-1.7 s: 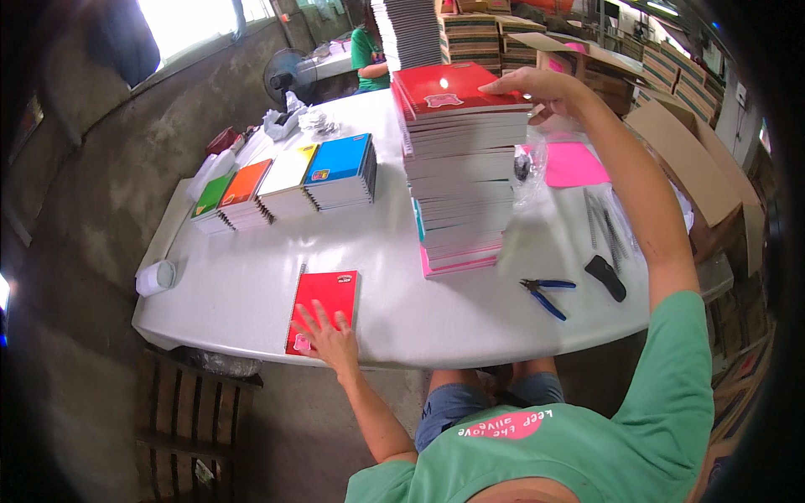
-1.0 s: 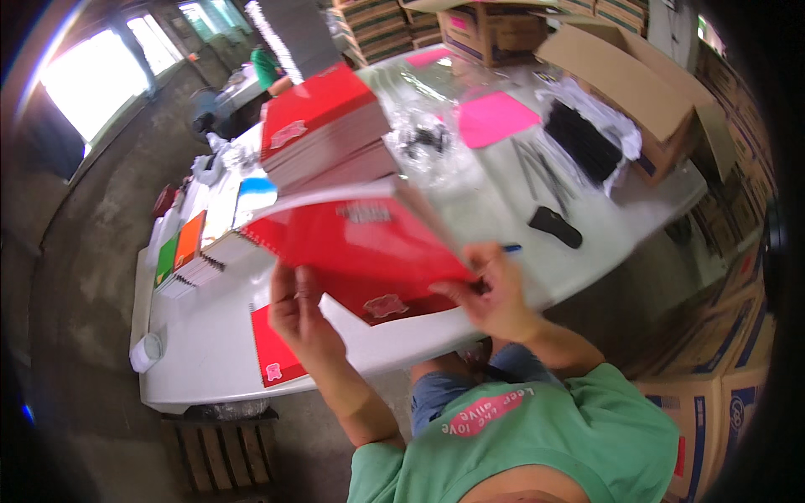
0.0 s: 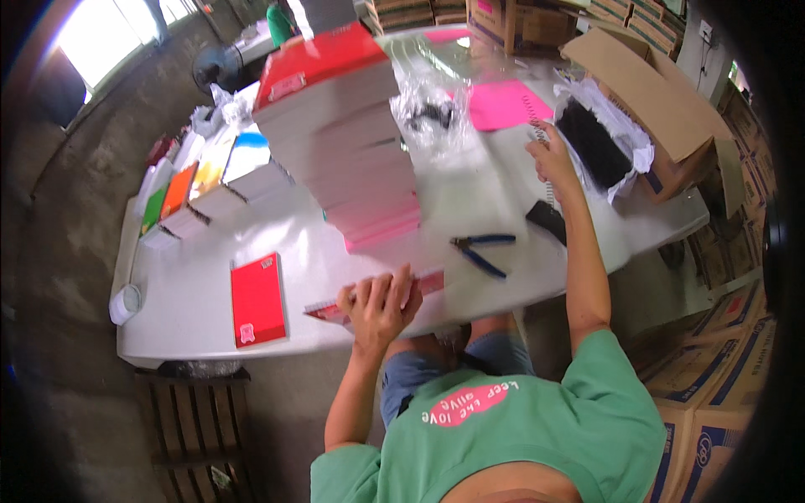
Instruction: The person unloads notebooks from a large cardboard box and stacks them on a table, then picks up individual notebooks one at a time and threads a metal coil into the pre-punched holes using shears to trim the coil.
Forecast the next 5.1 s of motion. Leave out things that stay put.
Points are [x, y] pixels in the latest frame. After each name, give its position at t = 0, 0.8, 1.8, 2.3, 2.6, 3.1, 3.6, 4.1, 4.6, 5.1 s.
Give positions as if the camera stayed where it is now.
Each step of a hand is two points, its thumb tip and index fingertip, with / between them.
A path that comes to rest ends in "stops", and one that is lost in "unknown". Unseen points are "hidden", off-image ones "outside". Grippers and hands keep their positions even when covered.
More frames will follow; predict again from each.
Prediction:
red notebook: [377, 297] [383, 296] [385, 296] [388, 291] [393, 293] [391, 291] [385, 286] [409, 289] [411, 287] [418, 278]
black spiral coil: [541, 157] [487, 261] [475, 274] [487, 287] [487, 291] [488, 291] [474, 282] [449, 274] [442, 274] [428, 258]
black rubber pad: [546, 220] [546, 220] [546, 220] [546, 220] [550, 215] [502, 280] [427, 259] [437, 248] [436, 252] [380, 243]
left hand: [411, 283]/[405, 265] [428, 283]/[416, 266] [432, 282]/[408, 261] [436, 288]/[409, 277] [438, 292]/[409, 285] [448, 288]/[408, 290] [450, 290]/[402, 257] [413, 284]/[366, 270] [416, 273]/[348, 250] [409, 270]/[342, 248]
right hand: [531, 149]/[529, 130] [486, 261]/[470, 242] [462, 279]/[455, 269] [499, 261]/[483, 247] [560, 233]/[556, 211] [485, 270]/[470, 262] [460, 259]/[443, 255] [441, 258]/[424, 254] [438, 247]/[423, 237] [409, 248]/[385, 235]

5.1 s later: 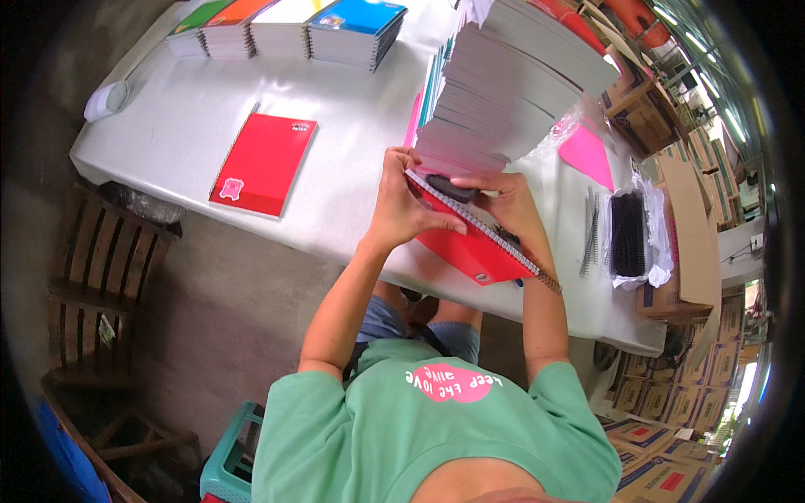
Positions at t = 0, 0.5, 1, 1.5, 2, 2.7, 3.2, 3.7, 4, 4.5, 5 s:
red notebook: [468, 244] [461, 257] [437, 203] [448, 205] [456, 205] [285, 253] [277, 158] [276, 165] [274, 165] [267, 164] [267, 164]
red notebook: hidden hidden hidden hidden hidden [551, 21] [551, 21] [551, 21] [551, 21] [538, 21] [504, 76]
black spiral coil: [488, 233] [466, 244] [450, 192] [457, 195] [465, 192] [332, 247] [308, 179] [317, 184] [307, 187] [299, 179] [299, 179]
blue-handled cutting pliers: [506, 236] [506, 236] [503, 245] [470, 269] [442, 299] [513, 267] stops
black rubber pad: [453, 189] [445, 196] [558, 242] stops
left hand: [463, 232]/[411, 167] [451, 231]/[410, 178] [410, 223]/[402, 205] [425, 234]/[422, 209] [425, 242]/[430, 225] [309, 204]/[318, 163] [219, 173]/[211, 159] [240, 211]/[228, 186] [231, 206]/[224, 184] [256, 152]/[220, 103] [420, 71]/[417, 39]
right hand: [472, 211]/[461, 185] [476, 212]/[464, 187] [509, 252]/[533, 227] [466, 289]/[473, 258] [449, 305]/[438, 272] [430, 237]/[439, 194] [306, 158]/[334, 129] [301, 162]/[318, 124] [293, 157]/[296, 117] [582, 38]/[581, 53] [587, 170]/[607, 154]

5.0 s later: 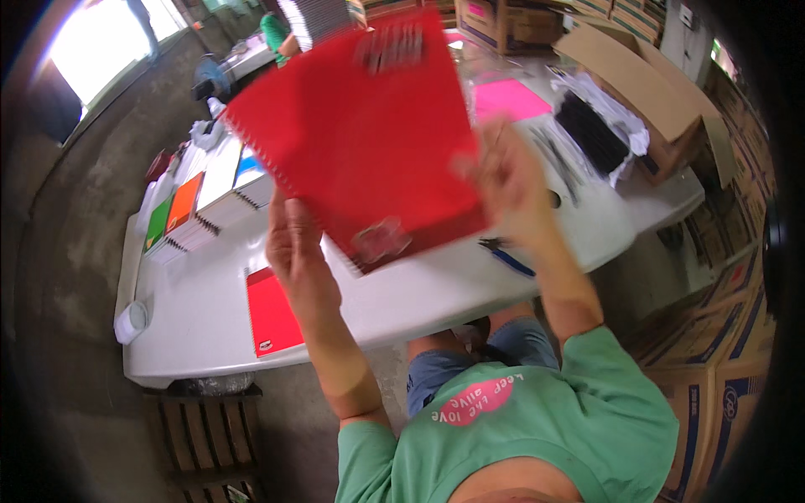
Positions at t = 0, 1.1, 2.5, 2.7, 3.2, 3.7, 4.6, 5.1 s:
red notebook: [358, 138] [416, 273] stops
black spiral coil: hidden hidden [497, 288] [498, 291] [527, 264] [492, 242] [522, 261] [508, 266]
black rubber pad: [555, 199] [555, 199] [555, 199] [555, 199] [555, 199] [555, 199] [521, 185] [533, 241]
left hand: [292, 205]/[282, 177] [433, 262]/[416, 252] [401, 293]/[374, 280] [396, 284]/[351, 270] [458, 256]/[453, 247] [463, 258]/[457, 250] [464, 269]/[440, 260] [468, 272]/[438, 276]
right hand: [463, 149]/[470, 118] [509, 152]/[493, 136] [465, 261]/[464, 247] [467, 262]/[465, 248] [498, 237]/[481, 216] [492, 241]/[482, 239] [519, 213]/[508, 210] [514, 245]/[499, 237]

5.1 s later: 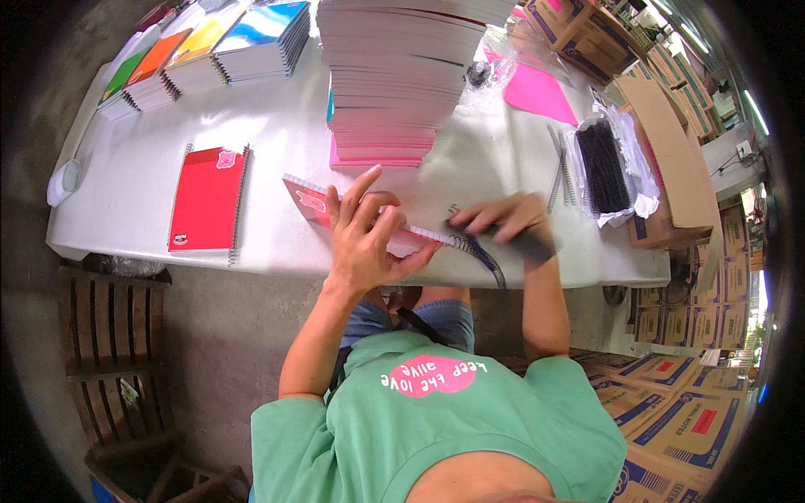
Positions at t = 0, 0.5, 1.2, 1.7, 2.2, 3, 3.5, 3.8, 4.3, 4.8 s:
red notebook: [367, 219] [369, 211] [413, 232] [420, 235] [420, 241] [406, 193] [418, 177] [420, 179] [326, 212] [209, 202]
black spiral coil: [478, 251] [474, 247] [457, 242] [440, 229] [429, 231] [408, 174] [427, 164] [427, 162] [323, 178] [159, 193]
blue-handled cutting pliers: [475, 241] [475, 241] [475, 241] [475, 241] [475, 241] [461, 231] [450, 252] [430, 244] [436, 249] [465, 231]
black rubber pad: [509, 235] [427, 211] [420, 187] [454, 203] [363, 196] [513, 179] stops
left hand: [431, 238]/[397, 229] [437, 244]/[405, 190] [421, 238]/[371, 204] [414, 228]/[347, 177] [406, 233]/[344, 181] [334, 207]/[333, 202] [389, 205]/[381, 186] [379, 213]/[384, 186] [269, 227]/[239, 211] [164, 257]/[163, 245]
right hand: [493, 232]/[484, 217] [457, 214]/[447, 216] [459, 208]/[445, 198] [440, 200]/[419, 191] [403, 201]/[378, 188] [461, 242]/[487, 204] [442, 275]/[450, 233] [422, 271]/[419, 230] [432, 269]/[430, 226] [257, 150]/[275, 106]

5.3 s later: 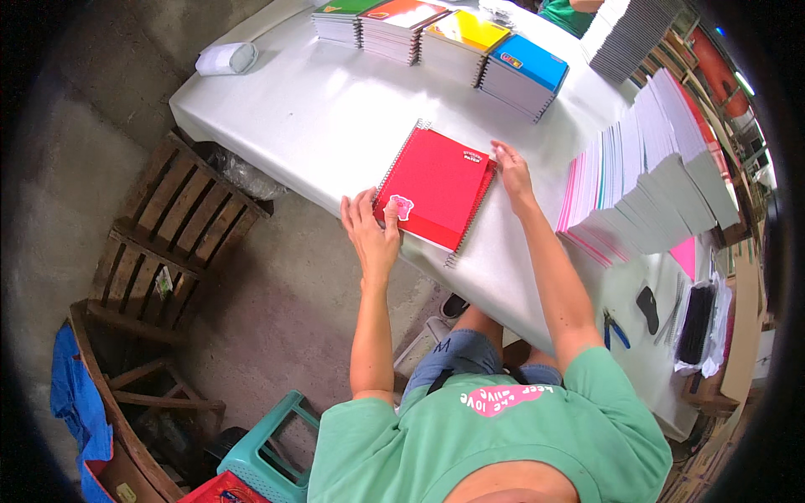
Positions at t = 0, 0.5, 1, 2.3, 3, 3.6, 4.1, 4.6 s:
red notebook: [698, 119] [698, 119] [698, 119] [582, 283] [570, 302] stops
black spiral coil: hidden hidden hidden [668, 297] [657, 311] [637, 333] [634, 347] [621, 356]
left hand: [391, 201]/[372, 186] [383, 195]/[375, 181] [369, 197]/[350, 178] [567, 273]/[585, 268] [581, 304]/[595, 290] [586, 312]/[596, 302] [591, 315]/[594, 299] [585, 327]/[583, 311]
right hand: [498, 145]/[490, 141] [471, 157]/[462, 147] [744, 152]/[749, 141] [668, 297]/[677, 293] [660, 321]/[664, 298] [632, 337]/[635, 321] [630, 342]/[628, 323] [646, 314]/[648, 300]

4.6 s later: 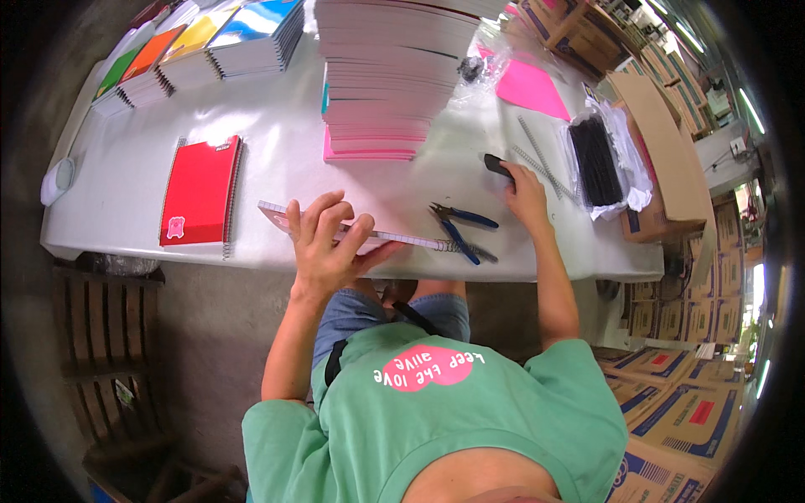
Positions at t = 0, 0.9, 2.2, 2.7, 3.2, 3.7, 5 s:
red notebook: [350, 233] [343, 230] [358, 232] [354, 233] [326, 207] [340, 202] [213, 187]
black spiral coil: [460, 248] [457, 259] [377, 224] [362, 219] [325, 182] [342, 178] [254, 189]
blue-handled cutting pliers: [458, 225] [458, 225] [458, 225] [458, 225] [422, 231] [346, 274] [443, 216]
black rubber pad: [501, 167] [436, 252] [315, 192] [461, 155] [485, 174] stops
left hand: [391, 239]/[363, 228] [412, 245]/[367, 214] [357, 225]/[279, 186] [309, 206]/[289, 200] [305, 226]/[285, 211] [312, 240]/[300, 223] [145, 247]/[132, 241]
right hand: [506, 180]/[500, 164] [431, 220]/[413, 210] [347, 186]/[320, 177] [470, 173]/[465, 147] [414, 249]/[414, 217] [349, 290]/[335, 251] [224, 158]/[241, 139]

